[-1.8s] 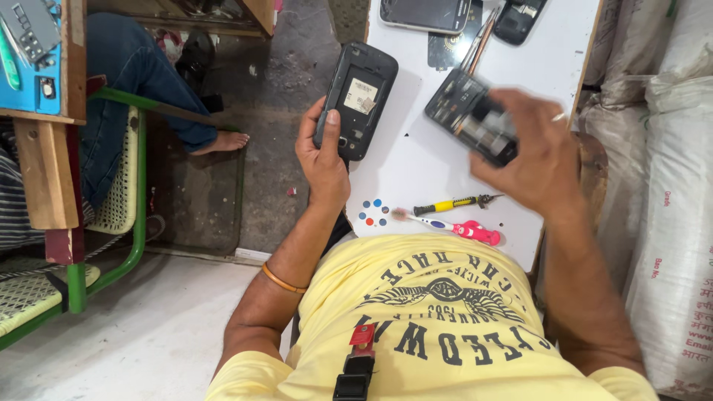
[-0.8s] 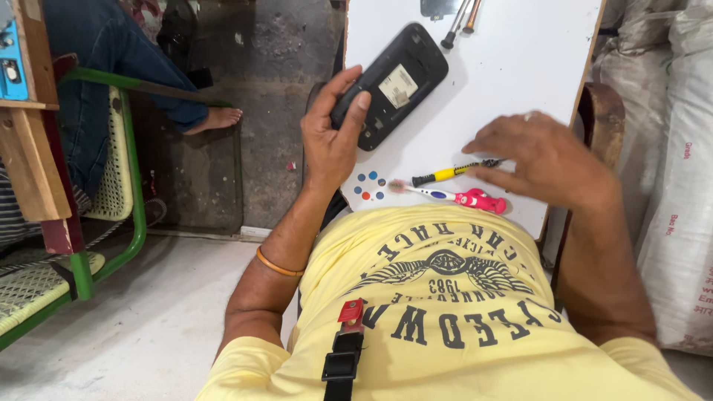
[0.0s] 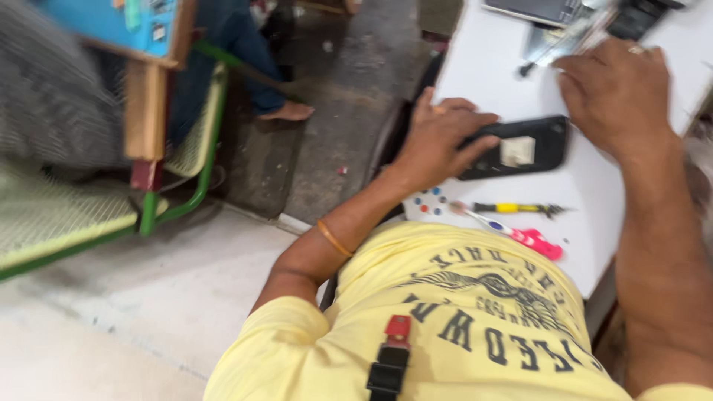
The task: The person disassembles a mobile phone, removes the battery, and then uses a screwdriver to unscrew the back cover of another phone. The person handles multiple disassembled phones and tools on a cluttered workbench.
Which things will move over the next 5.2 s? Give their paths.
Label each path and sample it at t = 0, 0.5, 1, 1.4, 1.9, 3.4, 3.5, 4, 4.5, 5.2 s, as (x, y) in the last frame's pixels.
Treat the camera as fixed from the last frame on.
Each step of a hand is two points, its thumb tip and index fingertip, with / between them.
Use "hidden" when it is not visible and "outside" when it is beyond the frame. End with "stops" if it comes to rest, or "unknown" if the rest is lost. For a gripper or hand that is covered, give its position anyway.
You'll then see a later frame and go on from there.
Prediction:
black smartphone with white label in open back: (510, 148) (507, 146) (515, 147) (510, 148) (520, 141) (520, 127) stops
yellow and black screwdriver: (511, 208) (511, 208) (511, 208) (511, 208) (511, 208) (573, 125) (567, 124) (656, 111) (627, 112) (609, 142)
left hand: (492, 143)/(492, 119) (495, 149)/(495, 120) (197, 29)/(149, 38) (150, 113)/(130, 115) (229, 96)/(205, 86) (465, 172)/(466, 162) (464, 172)/(465, 161) (466, 172)/(466, 162) (466, 173)/(467, 162) (518, 149)/(515, 139)
right hand: (565, 80)/(562, 68) (551, 134)/(561, 107) (531, 178)/(546, 121) (529, 182)/(563, 122) (529, 178)/(576, 179) (582, 125)/(614, 102) (575, 126)/(607, 104) (669, 114)/(693, 106) (647, 113)/(672, 108) (629, 145)/(655, 134)

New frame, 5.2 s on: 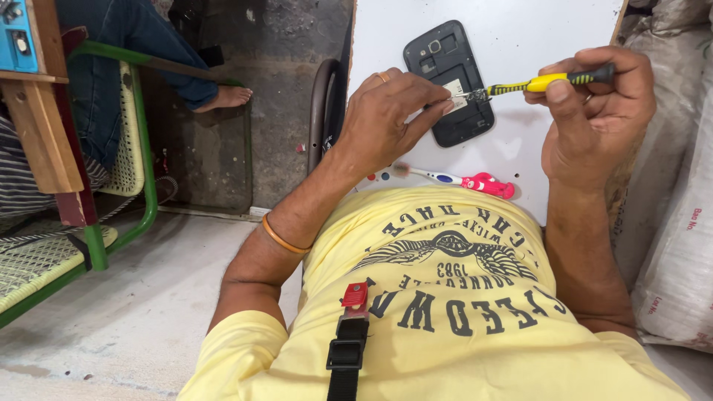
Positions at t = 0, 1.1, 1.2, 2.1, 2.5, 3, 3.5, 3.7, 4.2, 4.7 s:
black smartphone with white label in open back: (449, 84) (449, 84) (449, 84) (448, 85) (457, 94) (455, 110) (438, 109) (439, 110) (436, 109) (442, 108)
yellow and black screwdriver: (537, 85) (543, 90) (543, 90) (626, 90) (596, 89) (585, 90) (557, 98) stops
left hand: (448, 111)/(443, 100) (456, 125)/(453, 100) (452, 123)/(452, 103) (440, 149)/(434, 105) (391, 127)/(418, 114) (430, 143)/(444, 67) (424, 154)/(420, 78) (426, 126)/(424, 95) (432, 105)/(430, 100) (430, 8)/outside
right hand: (557, 84)/(582, 66) (563, 88)/(585, 73) (566, 87)/(586, 72) (660, 80)/(660, 72) (623, 82)/(625, 77) (597, 90)/(626, 69) (562, 106)/(613, 75) (563, 107)/(615, 80) (563, 107)/(611, 83) (567, 106)/(617, 83)

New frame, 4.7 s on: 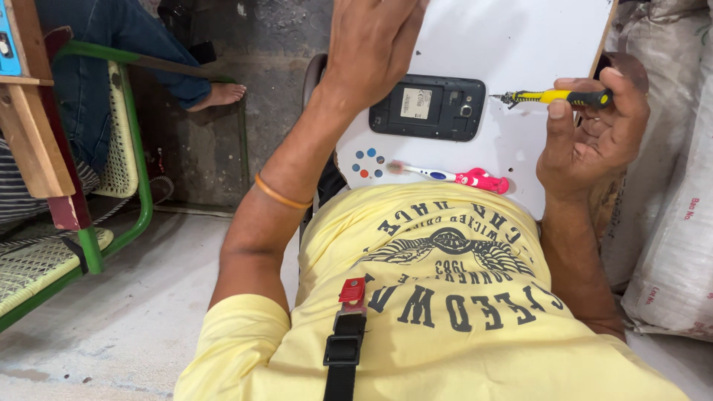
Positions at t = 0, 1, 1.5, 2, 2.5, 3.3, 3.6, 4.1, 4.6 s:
black smartphone with white label in open back: (427, 107) (427, 107) (427, 107) (427, 107) (434, 111) (445, 101) stops
yellow and black screwdriver: (551, 97) (539, 109) (538, 118) (538, 106) (572, 73) (556, 59) (553, 60) (535, 56) (531, 60)
right hand: (558, 105)/(607, 80) (538, 122)/(586, 98) (537, 125)/(585, 102) (524, 111)/(576, 95) (542, 89)/(638, 48) (531, 74)/(614, 34) (527, 73)/(605, 37) (516, 71)/(575, 33) (510, 67)/(572, 32)

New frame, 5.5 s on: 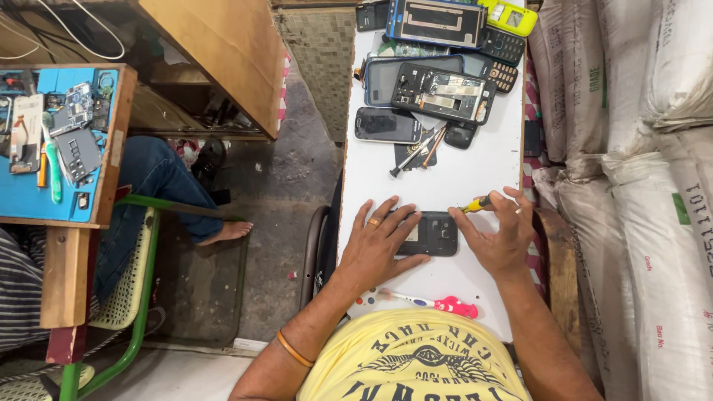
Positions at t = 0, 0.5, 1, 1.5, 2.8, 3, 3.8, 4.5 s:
right hand: (456, 210)/(490, 198) (456, 212)/(486, 198) (463, 211)/(505, 190) (465, 214)/(499, 192) (463, 214)/(502, 198) (462, 213)/(493, 195) (462, 213)/(504, 196) (460, 216)/(497, 204)

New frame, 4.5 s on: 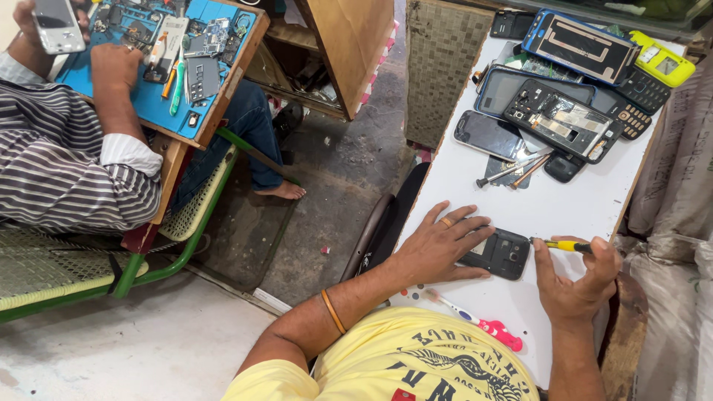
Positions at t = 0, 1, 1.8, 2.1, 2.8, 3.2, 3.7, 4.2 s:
yellow and black screwdriver: (564, 245) (568, 242) (565, 240) (569, 241) (581, 238) (575, 236) stops
right hand: (540, 244)/(595, 243) (544, 243)/(605, 238) (543, 242)/(594, 237) (543, 241)/(605, 235) (555, 240)/(622, 236) (553, 238)/(615, 231) (552, 240)/(610, 232) (551, 241)/(609, 234)

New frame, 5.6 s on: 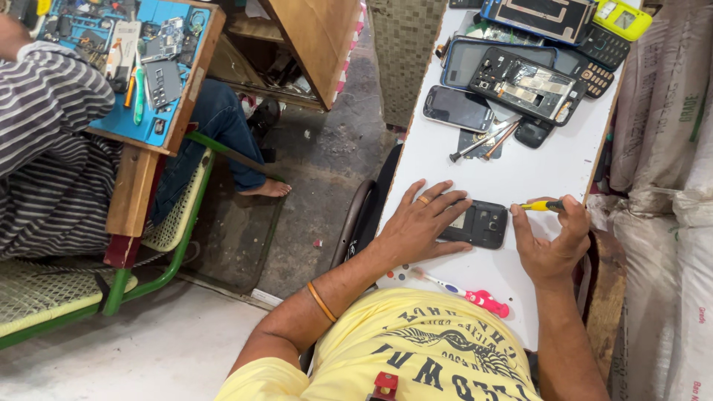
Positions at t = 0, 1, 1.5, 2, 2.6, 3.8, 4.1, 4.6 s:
yellow and black screwdriver: (537, 206) (536, 209) (541, 207) (557, 200) (552, 200) (537, 198) (543, 196) (544, 195)
right hand: (517, 208)/(566, 198) (518, 211)/(562, 200) (520, 211)/(571, 197) (532, 204)/(598, 193) (530, 201)/(589, 191) (522, 201)/(564, 186) (523, 199)/(571, 182) (526, 201)/(573, 177)

